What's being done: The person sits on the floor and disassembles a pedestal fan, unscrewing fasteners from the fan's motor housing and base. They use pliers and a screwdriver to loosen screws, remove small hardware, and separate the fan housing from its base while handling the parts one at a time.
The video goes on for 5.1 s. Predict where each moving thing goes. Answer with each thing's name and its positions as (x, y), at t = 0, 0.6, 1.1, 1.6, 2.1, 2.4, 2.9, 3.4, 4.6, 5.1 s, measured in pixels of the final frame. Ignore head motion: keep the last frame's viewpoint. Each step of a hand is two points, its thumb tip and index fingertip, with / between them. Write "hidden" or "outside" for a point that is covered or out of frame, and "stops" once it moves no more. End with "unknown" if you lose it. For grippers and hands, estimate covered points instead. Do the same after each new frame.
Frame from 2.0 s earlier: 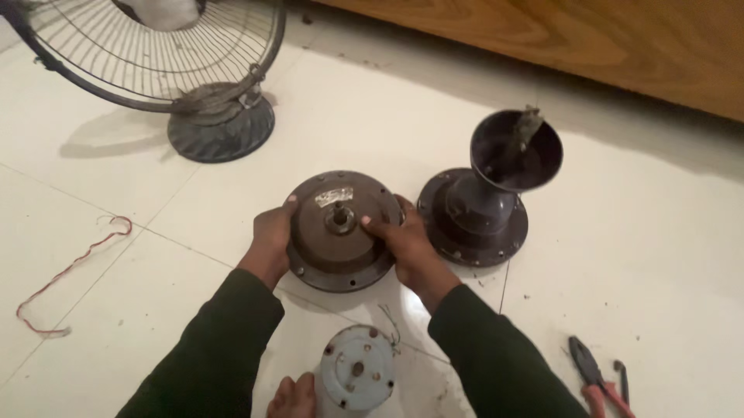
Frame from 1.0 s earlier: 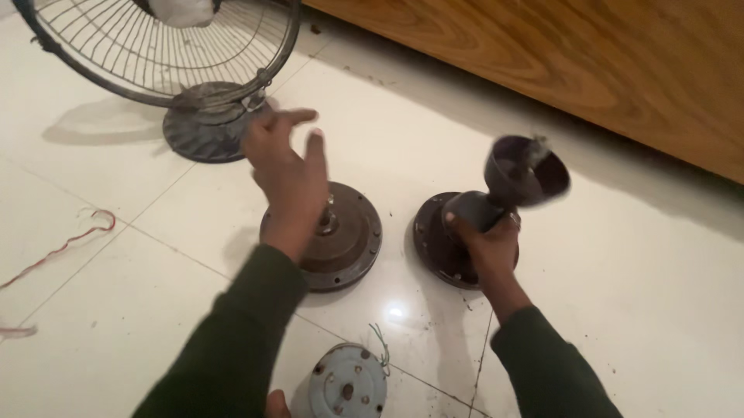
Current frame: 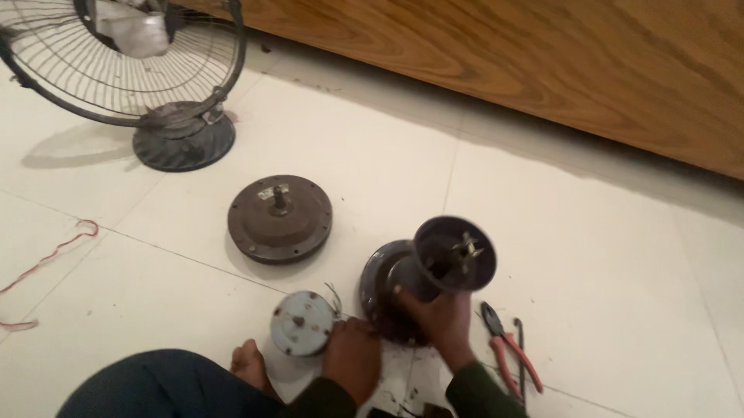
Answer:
dark fan motor with cup-shaped canopy: (423, 279) (427, 314) (430, 310) (429, 308) (436, 310) stops
red-handled pliers: (503, 345) (503, 345) (503, 345) (496, 353) stops
black loop-handled screwdriver: (521, 362) (521, 362) (521, 362) (521, 362) (518, 351) (513, 369) (495, 359) (530, 350) (503, 379) (500, 382)
left hand: (373, 353)/(368, 351) (383, 323)/(382, 290) (441, 336)/(408, 277) (450, 321)/(401, 282) (446, 334)/(403, 281) (446, 413)/(439, 373) (417, 397)/(401, 374) (447, 415)/(439, 402) (394, 373)/(393, 364) (395, 379)/(372, 344)
right hand: (397, 291)/(428, 263) (460, 363)/(475, 334) (481, 373)/(504, 343) (468, 375)/(503, 337) (491, 339)/(506, 328) (503, 368)/(517, 349) (492, 370)/(497, 359) (520, 343)/(523, 330) (498, 323)/(497, 307) (513, 330)/(509, 315)

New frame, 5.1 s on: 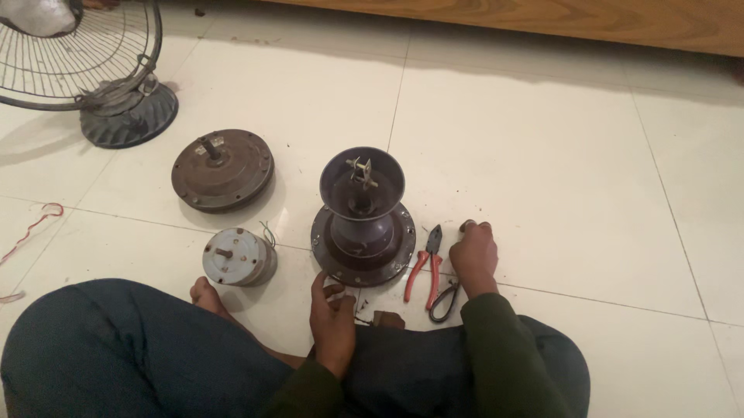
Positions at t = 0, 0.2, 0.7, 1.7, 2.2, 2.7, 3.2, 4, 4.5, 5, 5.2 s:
black loop-handled screwdriver: (451, 288) (453, 289) (457, 291) (465, 277) stops
left hand: (349, 297)/(327, 271) (347, 298)/(329, 273) (357, 303)/(347, 273) (373, 287)/(370, 283) (349, 286)/(346, 275) (359, 288)/(362, 278) (353, 286)/(347, 279) (345, 278)/(344, 275) (343, 286)/(345, 277) (378, 294)/(384, 289) (384, 293)/(392, 287)
right hand: (465, 243)/(463, 231) (464, 245)/(464, 235) (470, 262)/(470, 251) (400, 279)/(404, 286) (417, 283)/(446, 258) (423, 281)/(446, 257) (425, 281)/(445, 257) (398, 273)/(401, 260) (399, 274)/(399, 262) stops

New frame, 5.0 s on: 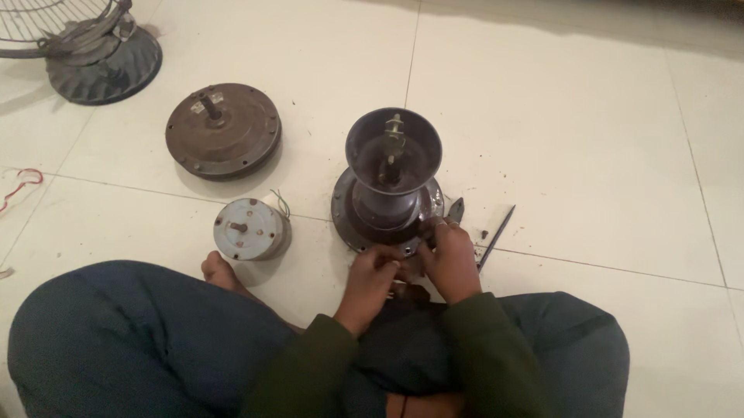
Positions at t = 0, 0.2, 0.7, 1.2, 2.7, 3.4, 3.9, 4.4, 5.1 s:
dark fan motor with cup-shaped canopy: (389, 187) (390, 184) (400, 183) (401, 180) (404, 183) (410, 179) (410, 179) (417, 183) (419, 181)
left hand: (395, 261)/(401, 255) (401, 260)/(408, 253) (393, 255)/(402, 252) (391, 252)/(411, 250) (374, 246)/(392, 243) (393, 254)/(407, 252) (386, 247)/(396, 259) (396, 249)/(408, 243) (386, 242)/(391, 232)
right hand: (422, 242)/(423, 228) (424, 243)/(424, 228) (410, 251)/(415, 240) (419, 248)/(421, 237) (450, 219)/(444, 206) (408, 253)/(413, 245) (467, 221)/(461, 210) (434, 247)/(437, 239) (398, 254)/(403, 242)

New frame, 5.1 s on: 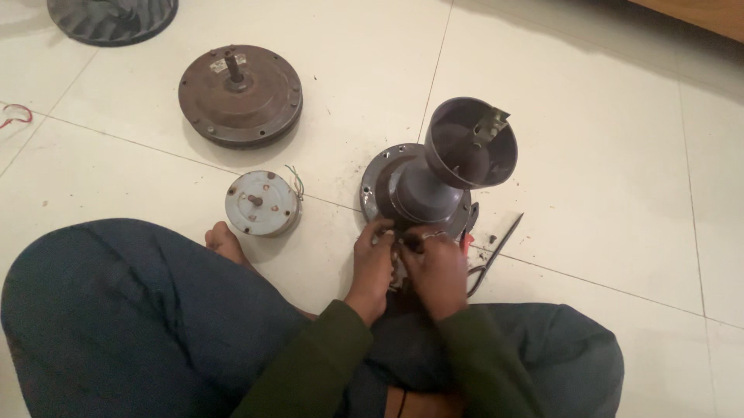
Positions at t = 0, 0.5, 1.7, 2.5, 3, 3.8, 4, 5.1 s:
left hand: (389, 234)/(395, 225) (389, 239)/(402, 236) (394, 245)/(411, 251) (391, 243)/(404, 244) (406, 247)/(419, 251) (395, 240)/(407, 244) (376, 230)/(389, 230) (382, 238)/(393, 231)
right hand: (401, 248)/(407, 236) (415, 250)/(422, 243) (414, 252)/(418, 241) (449, 233)/(448, 226) (449, 243)/(456, 224) (472, 236)/(479, 225) (476, 243)/(483, 239) (491, 250)/(499, 247)

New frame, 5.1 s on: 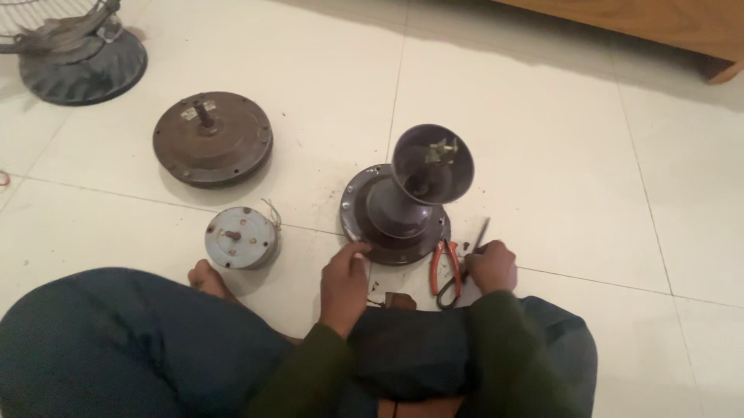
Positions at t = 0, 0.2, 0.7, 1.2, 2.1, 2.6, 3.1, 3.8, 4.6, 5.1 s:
black loop-handled screwdriver: (467, 264) (487, 255) (490, 259) (469, 291) (431, 287) (437, 252) (439, 253) (455, 260) (525, 272) (567, 273)
left hand: (362, 257)/(372, 249) (383, 275)/(397, 245) (401, 295)/(389, 251) (395, 282)/(396, 254) (395, 266)/(401, 254) (392, 267)/(399, 255) (394, 264)/(398, 254) (318, 246)/(320, 245) (289, 254)/(293, 237) (335, 254)/(335, 239)
right hand: (470, 256)/(478, 253) (483, 248)/(489, 255) (502, 243)/(489, 222) (496, 290)/(478, 275) (476, 279)/(473, 265) (449, 236)/(437, 236) (448, 233)/(439, 235) (441, 236)/(432, 238) (436, 236)/(426, 241) (454, 238)/(442, 238)

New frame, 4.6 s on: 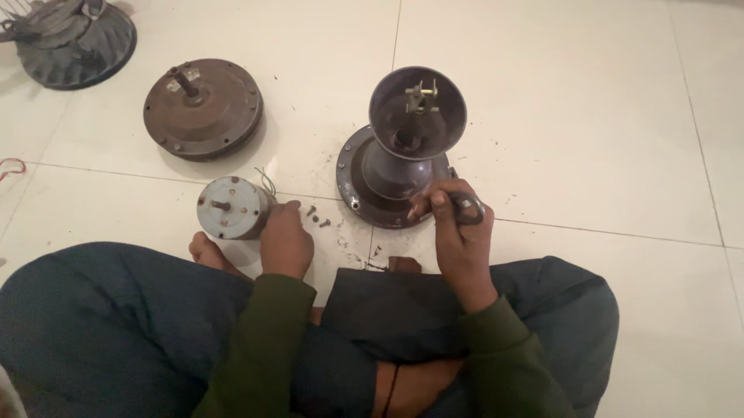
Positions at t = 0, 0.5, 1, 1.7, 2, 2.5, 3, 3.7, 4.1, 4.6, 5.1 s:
black loop-handled screwdriver: (448, 209) (464, 209) (460, 209) (453, 215) (448, 213) (407, 219) (440, 202) (437, 207) (438, 206) (434, 207) (447, 192)
left hand: (296, 222)/(300, 204) (338, 219)/(336, 204) (400, 230)/(405, 218) (404, 228)/(407, 221) (403, 228)/(406, 221) (406, 227)/(411, 222) (406, 222)/(412, 215) (403, 224)/(414, 212) (406, 221)/(415, 213) (409, 224)/(416, 214) (406, 225)/(407, 219)
right hand: (435, 192)/(426, 199) (455, 193)/(443, 194) (455, 192)/(442, 196) (485, 196)/(442, 195) (501, 188)/(458, 207) (404, 183)/(400, 219) (494, 161)/(473, 202) (485, 171)/(463, 215) (491, 171)/(470, 214) (474, 164)/(458, 208) (469, 161)/(462, 173)

